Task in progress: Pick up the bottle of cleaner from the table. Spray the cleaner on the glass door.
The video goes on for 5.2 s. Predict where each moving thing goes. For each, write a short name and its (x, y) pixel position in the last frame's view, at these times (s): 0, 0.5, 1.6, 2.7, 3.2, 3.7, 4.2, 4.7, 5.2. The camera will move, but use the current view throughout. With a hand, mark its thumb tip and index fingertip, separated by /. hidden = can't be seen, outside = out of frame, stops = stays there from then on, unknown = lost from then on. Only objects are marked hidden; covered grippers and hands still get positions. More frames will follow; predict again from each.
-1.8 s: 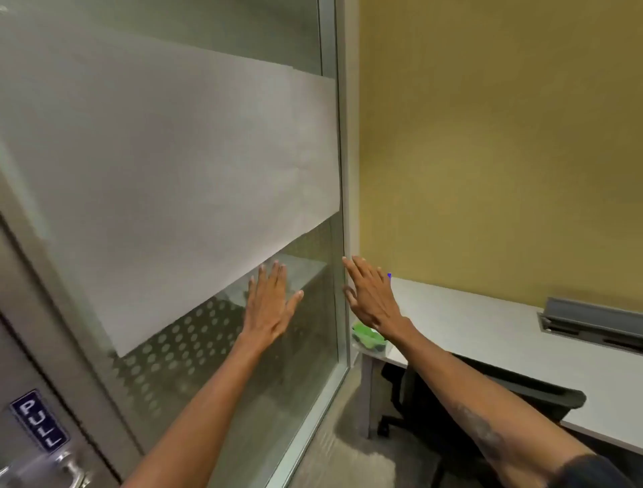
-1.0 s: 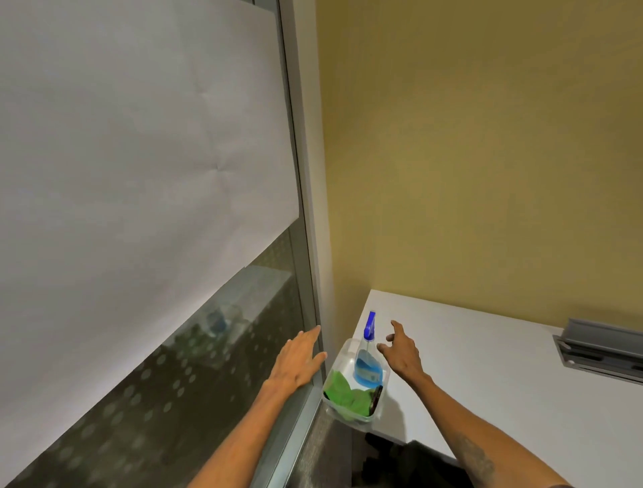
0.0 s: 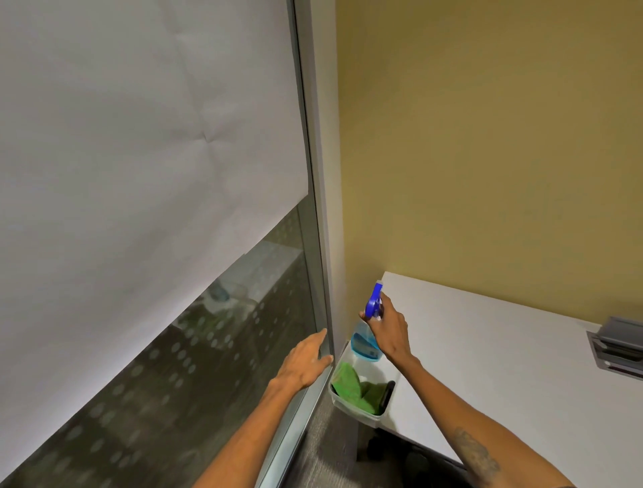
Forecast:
spray bottle of blue cleaner: (369, 327) (284, 405) hidden hidden hidden hidden hidden hidden hidden
left hand: (332, 355)/(323, 324) (295, 465)/(229, 378) unknown
right hand: (364, 315)/(373, 303) (241, 382)/(275, 326) unknown

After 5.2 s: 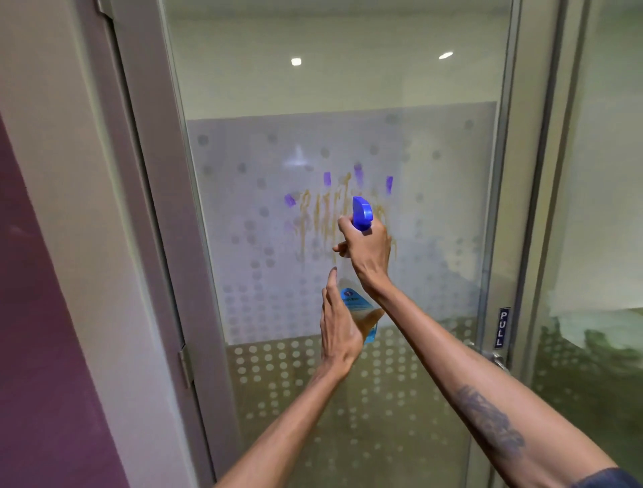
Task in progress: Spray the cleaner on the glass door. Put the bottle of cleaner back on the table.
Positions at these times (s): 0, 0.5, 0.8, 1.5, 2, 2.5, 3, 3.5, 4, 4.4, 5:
spray bottle of blue cleaner: (359, 280) (468, 277) (583, 284) outside outside outside outside outside outside stops
left hand: (381, 312)/(334, 269) (511, 310)/(445, 264) outside/(556, 266) outside outside outside outside outside outside outside outside
right hand: (341, 224)/(346, 232) (464, 227)/(470, 229) (583, 249)/(585, 250) outside outside outside outside outside outside outside outside

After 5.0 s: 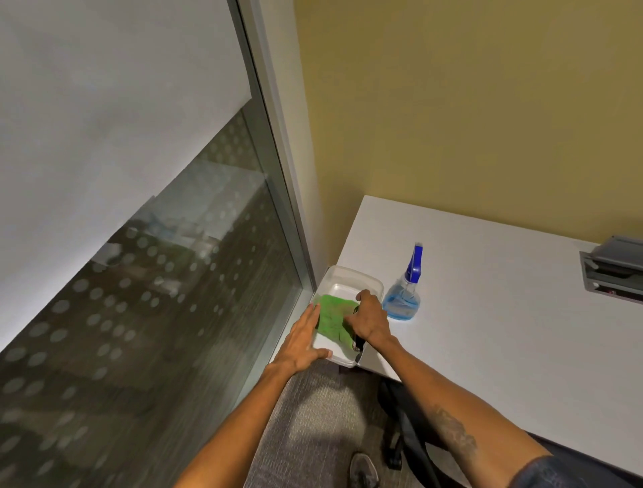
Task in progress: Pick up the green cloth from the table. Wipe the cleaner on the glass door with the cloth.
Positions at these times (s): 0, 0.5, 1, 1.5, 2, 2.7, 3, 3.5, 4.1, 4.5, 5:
green cloth with black trim: (339, 322) (317, 332) outside hidden hidden hidden hidden hidden hidden hidden hidden
left hand: (332, 352)/(316, 302) (293, 344)/(256, 311) outside unknown
right hand: (344, 316)/(357, 298) (333, 312)/(355, 281) outside unknown

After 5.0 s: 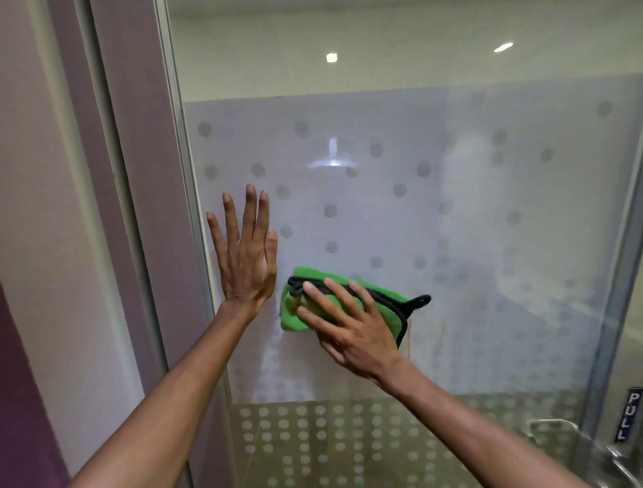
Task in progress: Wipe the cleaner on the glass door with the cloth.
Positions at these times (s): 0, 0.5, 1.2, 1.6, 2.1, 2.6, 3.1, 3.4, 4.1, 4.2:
green cloth with black trim: (344, 307) (385, 220) (478, 287) (394, 299) (546, 268) (398, 361) (584, 250) (451, 335) (471, 211) (418, 273)
left hand: (267, 230)/(255, 195) (268, 230)/(255, 195) (268, 229)/(254, 195) (268, 230)/(254, 195) (272, 232)/(255, 196) (253, 231)/(243, 199) (255, 232)/(245, 201) (262, 235)/(251, 201) stops
right hand: (322, 324)/(304, 299) (350, 233)/(345, 197) (453, 290)/(452, 261) (367, 309)/(359, 283) (509, 267)/(526, 230) (391, 375)/(366, 354) (539, 243)/(562, 212) (429, 344)/(415, 323) (432, 225)/(438, 187) (394, 285)/(382, 256)

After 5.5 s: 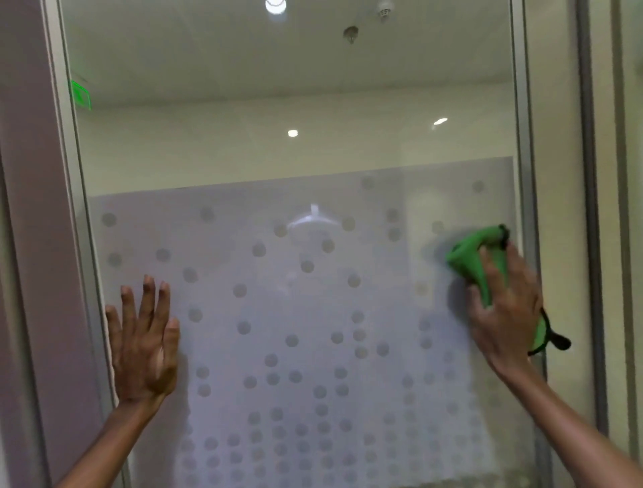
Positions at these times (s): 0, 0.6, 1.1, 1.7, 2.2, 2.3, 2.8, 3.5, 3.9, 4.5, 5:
green cloth with black trim: (497, 287) (313, 223) (194, 239) (491, 283) (238, 326) (263, 338) (494, 322) (250, 421) (435, 368) (352, 428) (242, 484)
right hand: (472, 275)/(486, 241) (271, 220)/(277, 181) (183, 253)/(149, 236) (467, 251)/(496, 235) (231, 334)/(199, 320) (258, 342)/(221, 335) (466, 308)/(486, 281) (246, 428)/(209, 425) (421, 376)/(400, 353) (326, 414)/(347, 390) (263, 430)/(256, 411)

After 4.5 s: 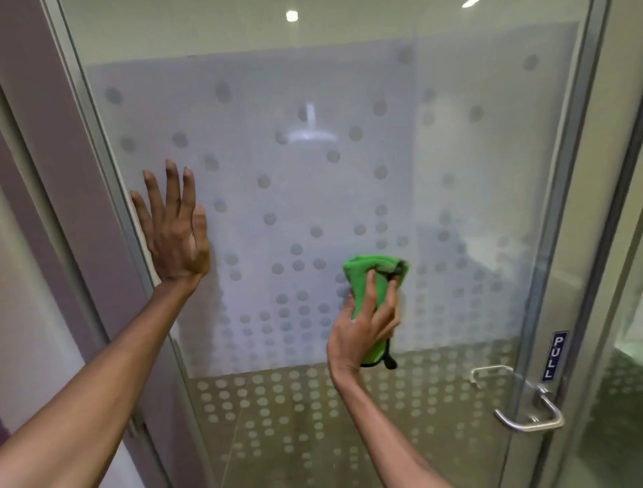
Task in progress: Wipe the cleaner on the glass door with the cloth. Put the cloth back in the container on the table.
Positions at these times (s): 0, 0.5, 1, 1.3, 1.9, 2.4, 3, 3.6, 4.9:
green cloth with black trim: (373, 305) (290, 336) (343, 408) (476, 426) outside outside outside outside outside
left hand: (194, 205)/(179, 170) (203, 211)/(183, 175) (348, 282)/(370, 248) (476, 292)/(470, 314) outside outside outside outside outside
right hand: (350, 294)/(369, 275) (305, 296)/(295, 283) (362, 342)/(331, 335) (536, 367)/(470, 361) outside outside outside outside outside

